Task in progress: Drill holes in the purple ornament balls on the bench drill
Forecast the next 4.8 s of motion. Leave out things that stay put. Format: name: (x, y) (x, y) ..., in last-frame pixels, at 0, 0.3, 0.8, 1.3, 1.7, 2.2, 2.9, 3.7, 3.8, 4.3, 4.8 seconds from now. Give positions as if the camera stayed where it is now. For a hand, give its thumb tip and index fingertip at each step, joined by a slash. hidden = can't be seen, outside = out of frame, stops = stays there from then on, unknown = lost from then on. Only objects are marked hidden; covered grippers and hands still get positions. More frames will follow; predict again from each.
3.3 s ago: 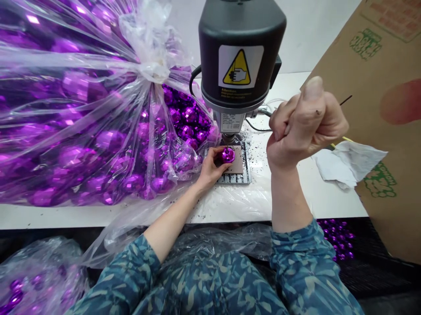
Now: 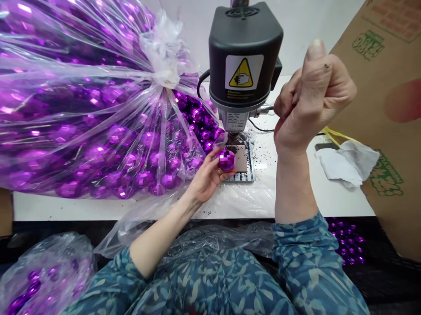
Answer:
purple ornament ball: (226, 161) (223, 161) (224, 155) (229, 155) (231, 155) (232, 154) (232, 154) (234, 191) (236, 228) hidden hidden
left hand: (218, 157)/(222, 149) (226, 163)/(220, 152) (227, 160)/(221, 146) (228, 161)/(227, 146) (234, 162)/(230, 147) (237, 162)/(229, 147) (237, 162)/(229, 148) (241, 199)/(237, 185) (242, 241)/(244, 223) (207, 153)/(220, 147) (211, 138)/(213, 124)
right hand: (342, 48)/(298, 101) (319, 48)/(296, 102) (334, 47)/(300, 102) (353, 55)/(300, 104) (351, 55)/(301, 104) (348, 65)/(298, 110) (293, 120)/(288, 147) (323, 45)/(305, 94) (322, 34)/(302, 95) (323, 47)/(298, 99) (337, 47)/(296, 103)

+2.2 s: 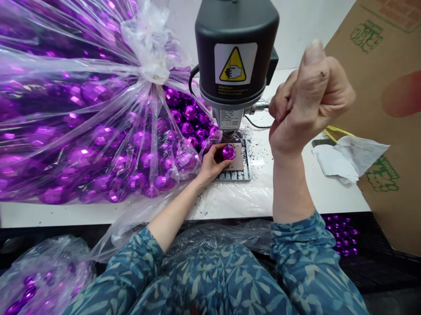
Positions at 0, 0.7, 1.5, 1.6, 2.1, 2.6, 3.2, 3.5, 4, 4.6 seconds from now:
purple ornament ball: (228, 152) (229, 152) (230, 190) (233, 228) hidden hidden hidden hidden hidden hidden
purple ornament ball: hidden hidden hidden hidden hidden hidden (218, 163) (217, 153) (223, 153) (224, 154)
left hand: (233, 160)/(225, 145) (234, 160)/(225, 146) (238, 199)/(234, 184) (239, 241)/(241, 223) (203, 152)/(216, 145) (206, 136)/(208, 122) (217, 162)/(215, 153) (221, 158)/(215, 145) (227, 159)/(222, 144) (229, 159)/(222, 146)
right hand: (359, 50)/(297, 105) (291, 117)/(286, 145) (327, 26)/(304, 87) (325, 16)/(301, 88) (328, 29)/(297, 93) (345, 28)/(294, 98) (352, 29)/(296, 97) (354, 41)/(294, 98) unknown

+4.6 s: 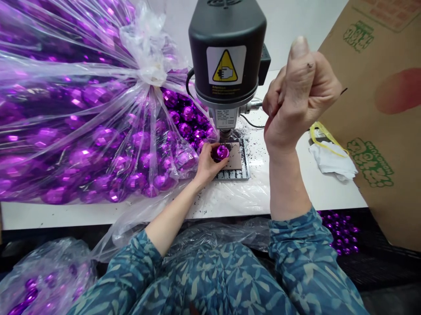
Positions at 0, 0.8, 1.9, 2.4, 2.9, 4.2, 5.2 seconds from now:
purple ornament ball: hidden hidden hidden hidden hidden (215, 158) (223, 153)
left hand: (227, 158)/(220, 146) (233, 159)/(222, 146) (233, 159)/(223, 146) (230, 163)/(219, 152) (235, 242)/(235, 222) (218, 159)/(211, 151) (228, 157)/(222, 146)
right hand: (346, 43)/(290, 101) outside/(292, 83) (275, 121)/(279, 145) (296, 36)/(286, 92) (294, 37)/(285, 94) (339, 39)/(288, 99) (359, 46)/(289, 101)

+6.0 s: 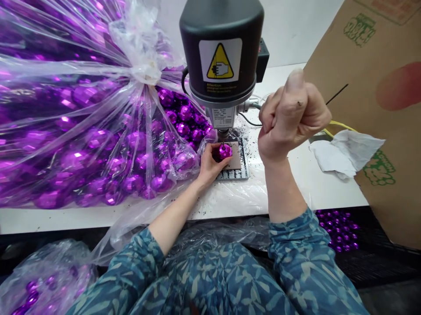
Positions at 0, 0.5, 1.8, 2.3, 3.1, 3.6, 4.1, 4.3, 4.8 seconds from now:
purple ornament ball: hidden hidden hidden hidden (214, 156) (216, 150) (221, 149) (223, 152) (224, 152)
left hand: (230, 158)/(220, 147) (231, 157)/(220, 147) (226, 230)/(235, 227) (214, 137)/(210, 132) (210, 150)/(215, 152) (221, 154)/(211, 143) (224, 156)/(215, 143) (226, 159)/(220, 146) (229, 157)/(220, 146)
right hand: (300, 74)/(280, 122) (275, 116)/(276, 142) unknown

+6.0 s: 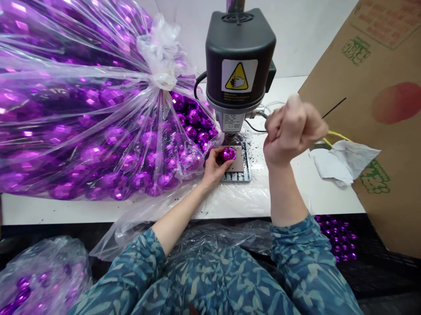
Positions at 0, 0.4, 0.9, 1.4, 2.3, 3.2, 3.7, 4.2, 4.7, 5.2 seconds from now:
purple ornament ball: (229, 154) (236, 217) hidden hidden hidden hidden hidden hidden hidden hidden
purple ornament ball: hidden hidden hidden (220, 160) (227, 156) (229, 156) (229, 155) (231, 179) hidden hidden
left hand: (234, 161)/(224, 150) (242, 227)/(241, 212) (208, 152)/(215, 144) (224, 163)/(221, 147) (232, 161)/(224, 149) (234, 162)/(225, 149) (235, 162)/(225, 149) (239, 186)/(232, 172) (214, 168)/(225, 166) (210, 138)/(207, 127)
right hand: (285, 114)/(278, 147) (301, 55)/(295, 88) (314, 44)/(293, 97) (331, 57)/(293, 104) (311, 58)/(289, 109) (287, 120)/(281, 146) (274, 137)/(276, 156) (298, 32)/(299, 85) (305, 38)/(298, 87) (320, 14)/(298, 91)

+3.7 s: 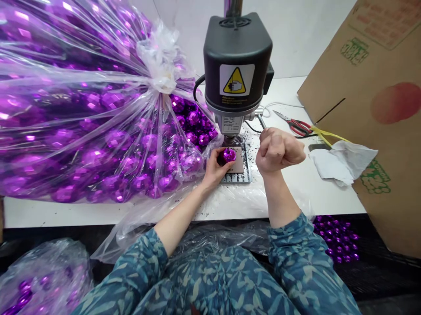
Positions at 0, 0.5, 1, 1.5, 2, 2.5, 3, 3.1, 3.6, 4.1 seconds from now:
drill press feed lever: (262, 123) (263, 112) (262, 111) (263, 112) (264, 114) (266, 114) (263, 113) (263, 114) (260, 117) (261, 121)
purple ornament ball: (229, 156) (231, 180) hidden hidden hidden hidden hidden hidden hidden hidden
purple ornament ball: hidden hidden hidden hidden (220, 158) (225, 155) (228, 157) stops
left hand: (234, 163)/(225, 150) (239, 187)/(232, 173) (213, 169)/(224, 167) (209, 139)/(207, 128) (221, 156)/(216, 149) (229, 161)/(220, 148) (233, 164)/(225, 151) stops
right hand: (272, 138)/(275, 157) (295, 35)/(296, 87) (301, 41)/(295, 89) (314, 19)/(295, 93) (347, 25)/(294, 97) (328, 43)/(292, 96) (320, 28)/(296, 99) (329, 46)/(295, 100) (298, 100)/(284, 137) (277, 133)/(280, 152)

